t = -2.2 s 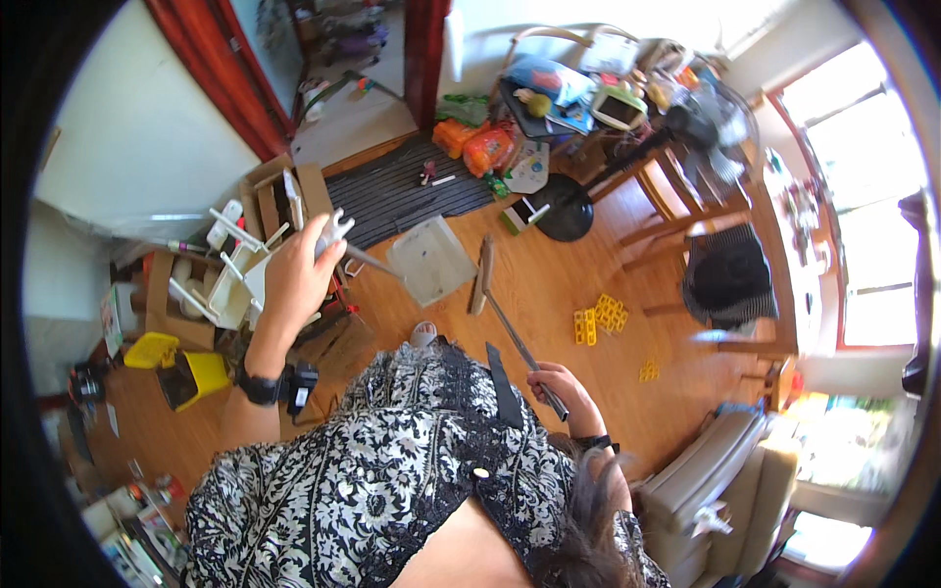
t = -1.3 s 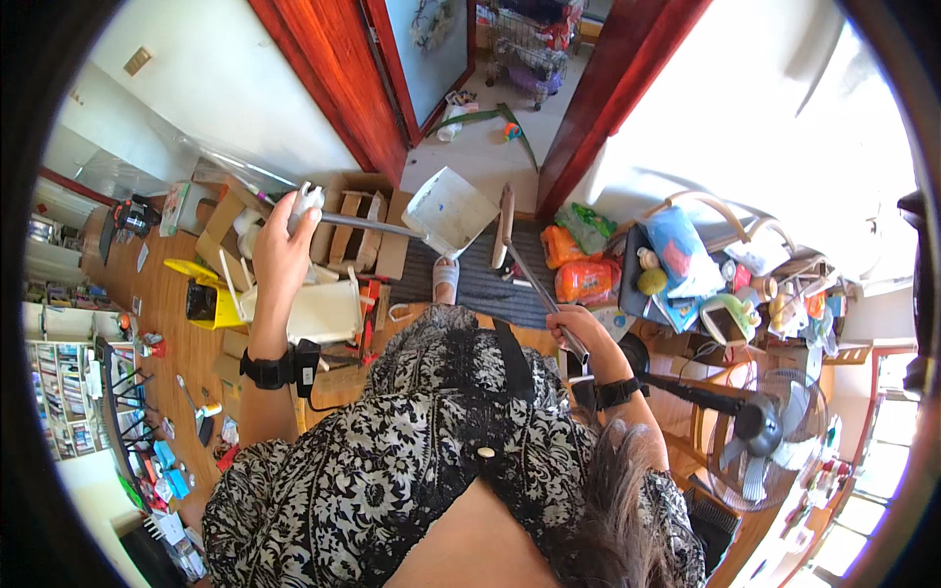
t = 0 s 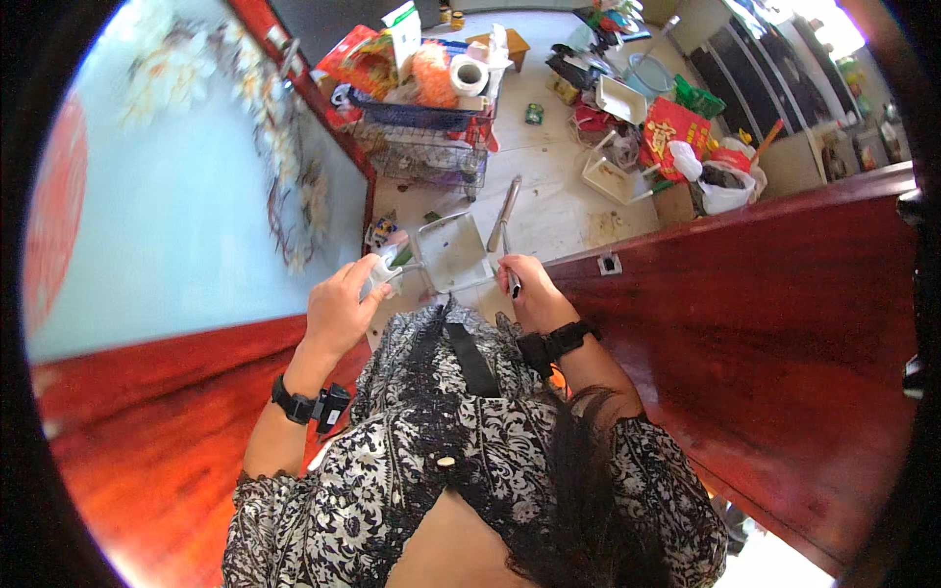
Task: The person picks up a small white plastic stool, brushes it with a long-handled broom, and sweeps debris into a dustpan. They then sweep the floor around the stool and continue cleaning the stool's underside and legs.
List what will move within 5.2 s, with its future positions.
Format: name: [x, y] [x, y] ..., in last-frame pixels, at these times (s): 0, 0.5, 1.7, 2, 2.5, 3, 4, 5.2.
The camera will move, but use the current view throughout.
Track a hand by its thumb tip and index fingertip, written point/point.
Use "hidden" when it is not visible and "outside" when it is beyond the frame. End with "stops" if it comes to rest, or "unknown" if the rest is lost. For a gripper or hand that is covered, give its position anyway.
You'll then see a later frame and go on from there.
long-handled white dustpan: [450, 253] [533, 237] [543, 239] [534, 227] [561, 217] [564, 185] [603, 4] [622, 40]
long-handled beige broom: [506, 238] [572, 214] [588, 244] [590, 250] [594, 234] [599, 190] [564, 80] [584, 123]
left hand: [383, 286]/[372, 255] [464, 249]/[462, 214] [493, 217]/[492, 187] [492, 200]/[488, 173] [505, 206]/[496, 177] [454, 161]/[440, 128] outside outside
right hand: [501, 258]/[503, 268] [570, 244]/[571, 260] [594, 280]/[595, 295] [590, 282]/[590, 297] [580, 255]/[577, 263] [577, 257]/[579, 263] [567, 106]/[571, 111] [596, 177]/[589, 173]

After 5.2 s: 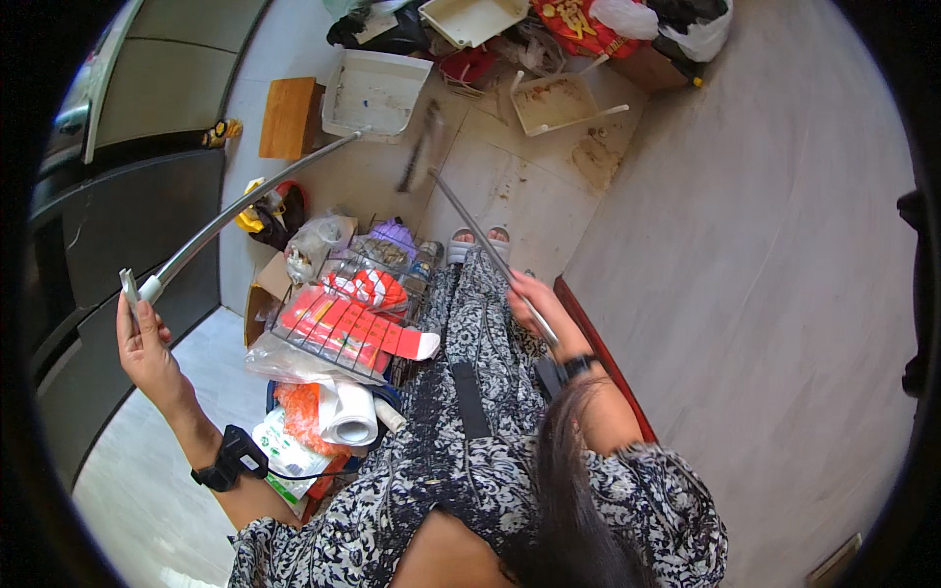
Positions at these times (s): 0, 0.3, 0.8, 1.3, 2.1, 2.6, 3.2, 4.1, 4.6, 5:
long-handled white dustpan: [372, 97] [376, 107] [388, 124] [391, 113] [512, 176] [561, 209] [586, 163] [575, 172] stops
long-handled beige broom: [459, 209] [459, 172] [547, 267] [490, 193] [638, 256] [708, 250] [734, 154] [691, 185] [713, 79] [706, 72]
left hand: [141, 301]/[131, 285] [156, 284]/[141, 265] [206, 222]/[194, 206] [204, 226]/[187, 207] [461, 238]/[457, 197] [607, 327]/[622, 287] [648, 214]/[628, 217] [480, 81]/[462, 82] [655, 175]/[632, 178] [612, 123]/[580, 127]
right hand: [515, 283]/[506, 277] [482, 213]/[483, 224] [570, 337]/[566, 336] [512, 233]/[513, 244] [633, 304]/[626, 296] [694, 295]/[687, 292] [729, 250]/[717, 243] [640, 271]/[624, 273] [672, 133]/[666, 127] [606, 112]/[603, 130]

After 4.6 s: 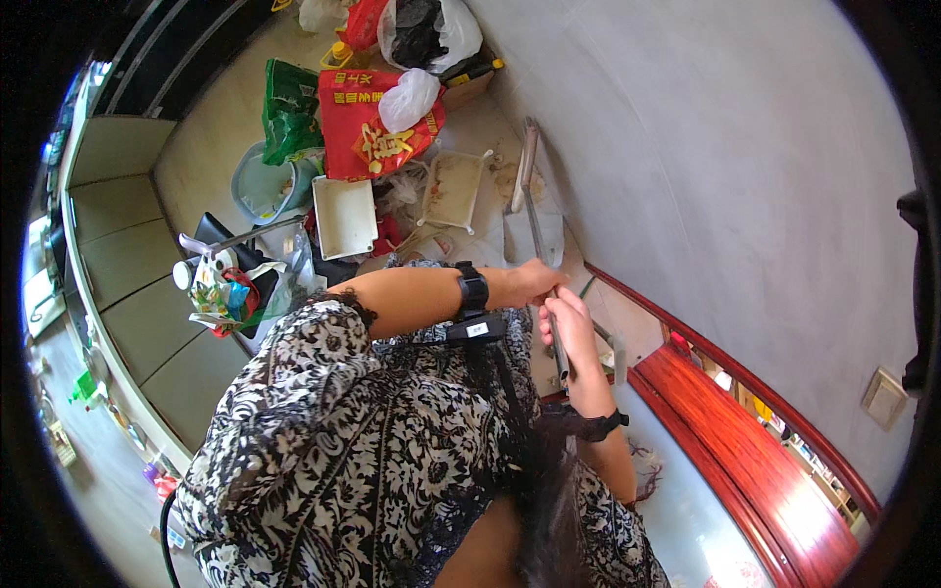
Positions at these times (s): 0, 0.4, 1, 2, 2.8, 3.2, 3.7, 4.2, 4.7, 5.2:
long-handled beige broom: [532, 220] [522, 205] [465, 268] [462, 282] [462, 282] [462, 282] [462, 282] [462, 282] [462, 282] [439, 313]
small white plastic stool: [453, 191] [453, 191] [453, 191] [547, 236] [516, 211] [509, 216] [509, 233] [493, 236] [504, 244] [514, 246]
left hand: [569, 276]/[561, 291] [518, 256]/[507, 269] [420, 220]/[414, 215] [496, 231]/[500, 223] [528, 172]/[532, 185] [524, 180]/[520, 186] [531, 205]/[523, 204] [487, 260]/[506, 245] [463, 314]/[467, 312] [444, 371]/[427, 374]
right hand: [549, 300]/[544, 296] [513, 321]/[521, 303] [470, 392]/[467, 390] [532, 255]/[530, 254] [558, 265]/[565, 267] [539, 245]/[541, 252] [529, 260]/[530, 261] [522, 262]/[514, 258] [522, 261]/[515, 262] [538, 261]/[533, 265]

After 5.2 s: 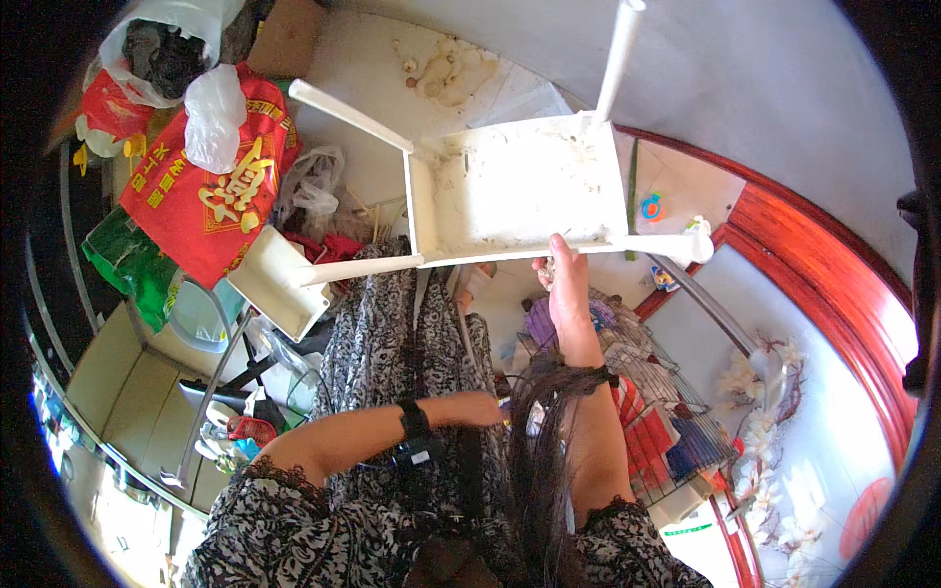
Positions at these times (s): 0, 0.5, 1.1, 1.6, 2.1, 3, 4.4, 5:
long-handled beige broom: [468, 341] [396, 267] [183, 253] [270, 388] [188, 371] [245, 460] [251, 497] [296, 506]
small white plastic stool: [515, 188] [569, 176] [622, 238] [552, 299] [656, 329] [768, 402] [652, 421] [640, 389]
left hand: [507, 419]/[491, 424] [357, 325]/[353, 320] [162, 443]/[158, 428] [208, 543]/[214, 536] [198, 543]/[194, 513] [167, 584]/[137, 558] outside/[185, 579] outside/[208, 579]
right hand: [554, 234]/[552, 234] [622, 218]/[633, 207] [695, 238]/[685, 227] [647, 337]/[655, 278] [702, 372]/[737, 343] [770, 461]/[797, 415] [703, 469]/[726, 424] [696, 447]/[711, 400]

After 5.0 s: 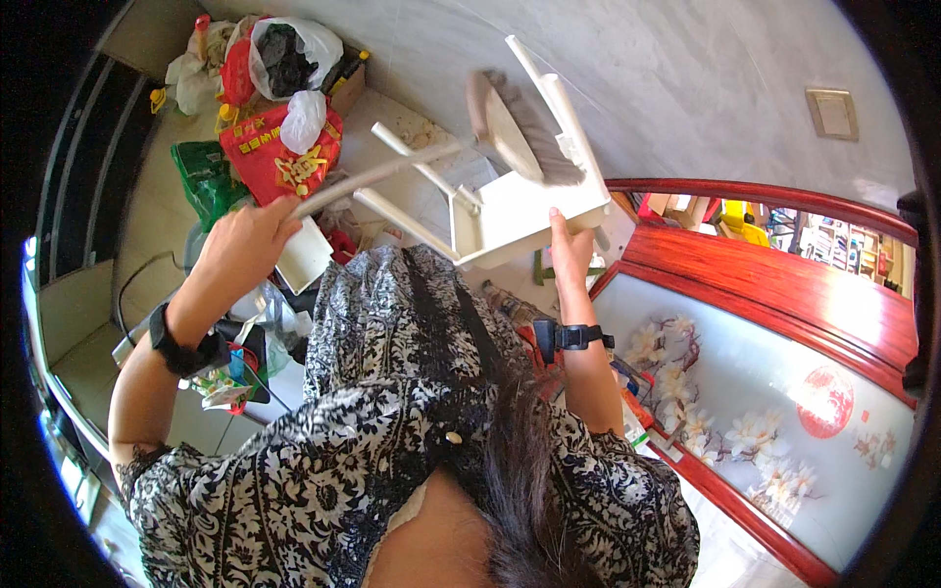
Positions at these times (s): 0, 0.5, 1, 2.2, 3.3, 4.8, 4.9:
long-handled beige broom: [403, 162] [421, 185] [403, 181] [395, 179] [310, 126] [367, 114] [372, 125]
small white plastic stool: [523, 200] [534, 193] [544, 190] [558, 189] [568, 198] [550, 195] [556, 191]
left hand: [293, 227]/[290, 207] [298, 244]/[297, 223] [248, 252]/[253, 228] [239, 253]/[244, 213] [208, 197]/[214, 156] [227, 200]/[231, 164] [219, 212]/[224, 174]
right hand: [556, 212]/[572, 228] [567, 210]/[576, 227] [571, 205]/[591, 222] [585, 207]/[600, 227] [592, 216]/[615, 233] [579, 200]/[592, 217] [581, 195]/[601, 216]

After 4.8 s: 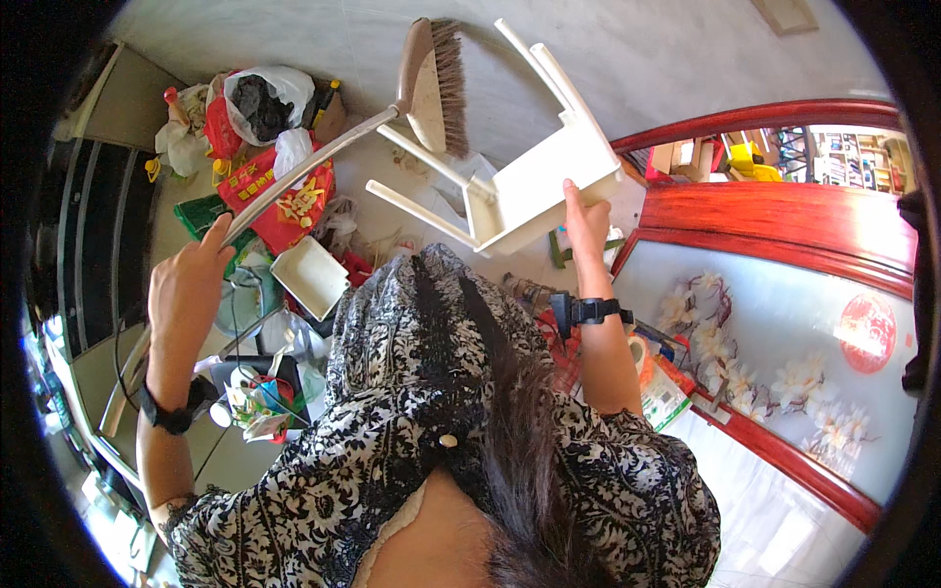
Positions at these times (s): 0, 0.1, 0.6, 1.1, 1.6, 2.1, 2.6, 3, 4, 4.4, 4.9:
long-handled white dustpan: [459, 187] [459, 187] [459, 187] [459, 187] [459, 187] [459, 187] [459, 187] [459, 187] [493, 137] [507, 149] [510, 159]
long-handled beige broom: [332, 147] [339, 155] [315, 120] [343, 178] [383, 176] [366, 149] [360, 137] [383, 159] [422, 197] [387, 177] [421, 183]
small white plastic stool: [538, 182] [544, 178] [550, 186] [697, 263] [670, 373] [646, 371] [672, 357] stops
left hand: [225, 249]/[223, 218] [220, 261]/[218, 227] [206, 222]/[203, 190] [293, 217]/[291, 228] [349, 171]/[349, 176] [349, 158]/[346, 164] [355, 176]/[356, 176] [405, 199]/[402, 194] [427, 252]/[424, 249] [387, 222]/[377, 203] [417, 229]/[413, 212]
right hand: [563, 182]/[584, 195] [565, 176]/[592, 193] [581, 184]/[607, 196] [747, 318]/[726, 309] [672, 423]/[659, 407] [628, 405]/[613, 393] [625, 335]/[623, 335] [573, 194]/[594, 171] [570, 249]/[577, 234] [573, 257]/[582, 245] [564, 261]/[577, 253]

